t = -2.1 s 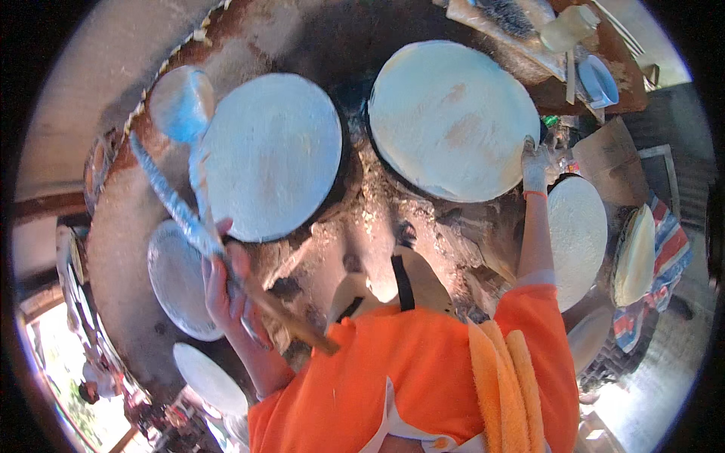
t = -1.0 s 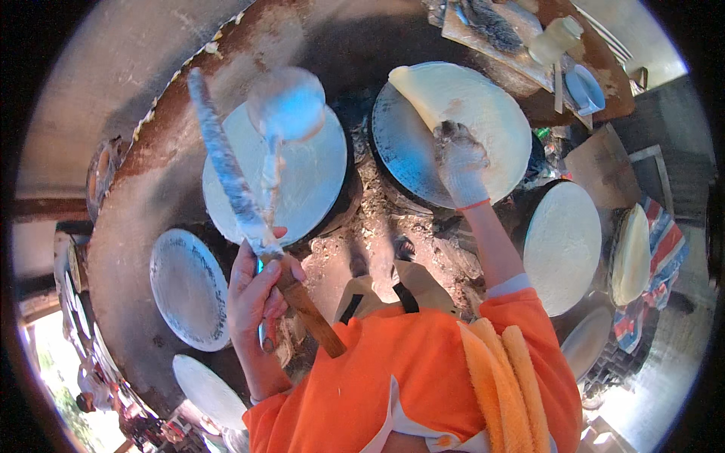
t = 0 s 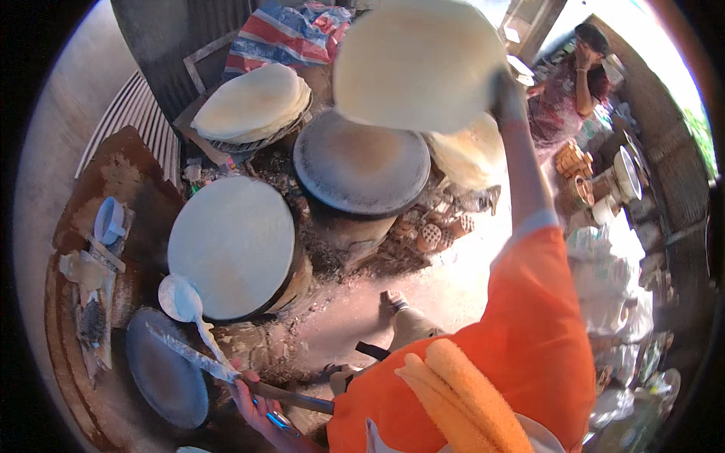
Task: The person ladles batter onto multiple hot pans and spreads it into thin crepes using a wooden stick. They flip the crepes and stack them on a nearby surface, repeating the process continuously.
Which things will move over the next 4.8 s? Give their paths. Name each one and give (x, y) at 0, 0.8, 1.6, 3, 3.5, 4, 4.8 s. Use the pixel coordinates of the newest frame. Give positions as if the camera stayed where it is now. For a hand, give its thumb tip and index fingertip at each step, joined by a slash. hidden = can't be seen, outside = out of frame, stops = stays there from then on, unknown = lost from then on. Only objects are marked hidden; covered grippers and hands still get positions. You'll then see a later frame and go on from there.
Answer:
metal ladle: (205, 333) (218, 399) outside (546, 426) (534, 435) outside (580, 416)
long wooden-handled spreading spatula: (227, 375) (242, 413) outside (521, 439) (522, 450) outside outside
thin round cooked crepe: (417, 65) (419, 327) hidden hidden hidden hidden hidden
left hand: (232, 385)/(231, 366) (258, 418)/(250, 398) outside (541, 424)/(539, 422) (532, 430)/(530, 430) (624, 449)/(621, 452) (581, 420)/(575, 425)
right hand: (495, 75)/(490, 75) (400, 235)/(398, 229) outside (510, 443)/(506, 441) outside outside outside

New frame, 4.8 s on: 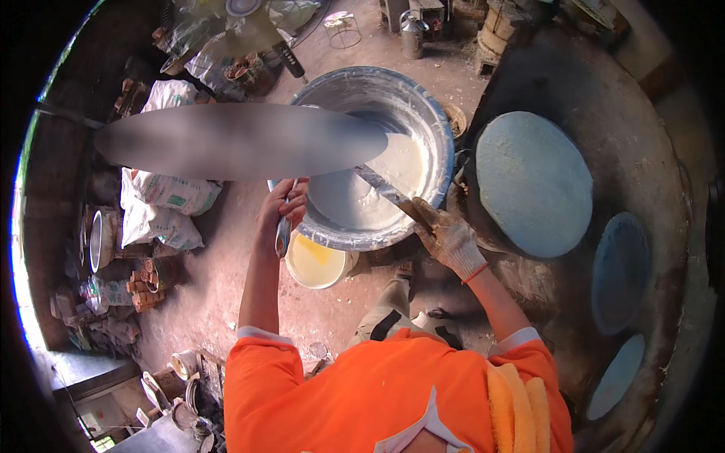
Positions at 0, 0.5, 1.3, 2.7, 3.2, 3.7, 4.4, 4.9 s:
metal ladle: (289, 195) (488, 182) (632, 285) (628, 261) (611, 254) (636, 230) (592, 227) (581, 270)
long wooden-handled spreading spatula: (391, 193) (506, 245) (621, 320) (611, 335) (621, 284) (614, 278) (620, 275) (602, 312)
left hand: (289, 178)/(305, 178) (459, 207)/(471, 216) (614, 287)/(626, 279) (601, 267)/(615, 256) (589, 280)/(599, 260) (617, 254)/(621, 240) (567, 251)/(581, 234) (553, 301)/(566, 282)
right hand: (421, 225)/(420, 202) (510, 310)/(510, 299) (598, 333)/(607, 332) (586, 348)/(594, 342) (604, 312)/(614, 302) (598, 310)/(607, 299) (601, 306)/(607, 295) (589, 352)/(589, 339)

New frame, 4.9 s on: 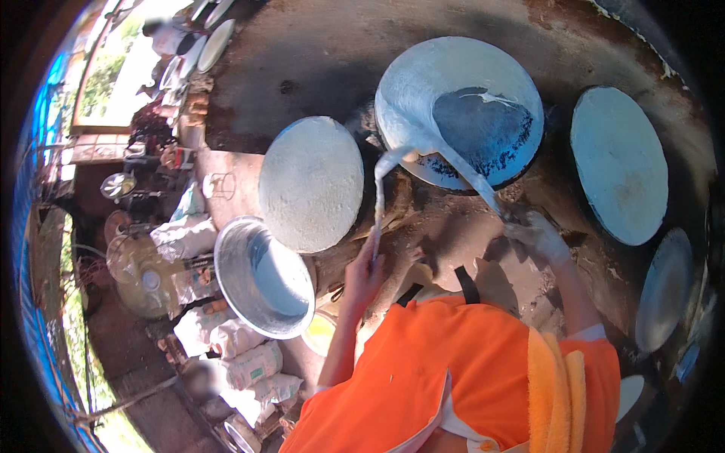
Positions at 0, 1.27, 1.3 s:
metal ladle: (379, 198) (299, 208) (304, 205)
long wooden-handled spreading spatula: (470, 176) (409, 161) (419, 161)
left hand: (378, 256)/(372, 229) (323, 264)/(313, 231) (326, 262)/(317, 228)
right hand: (506, 224)/(498, 207) (407, 219)/(410, 219) (415, 223)/(417, 224)

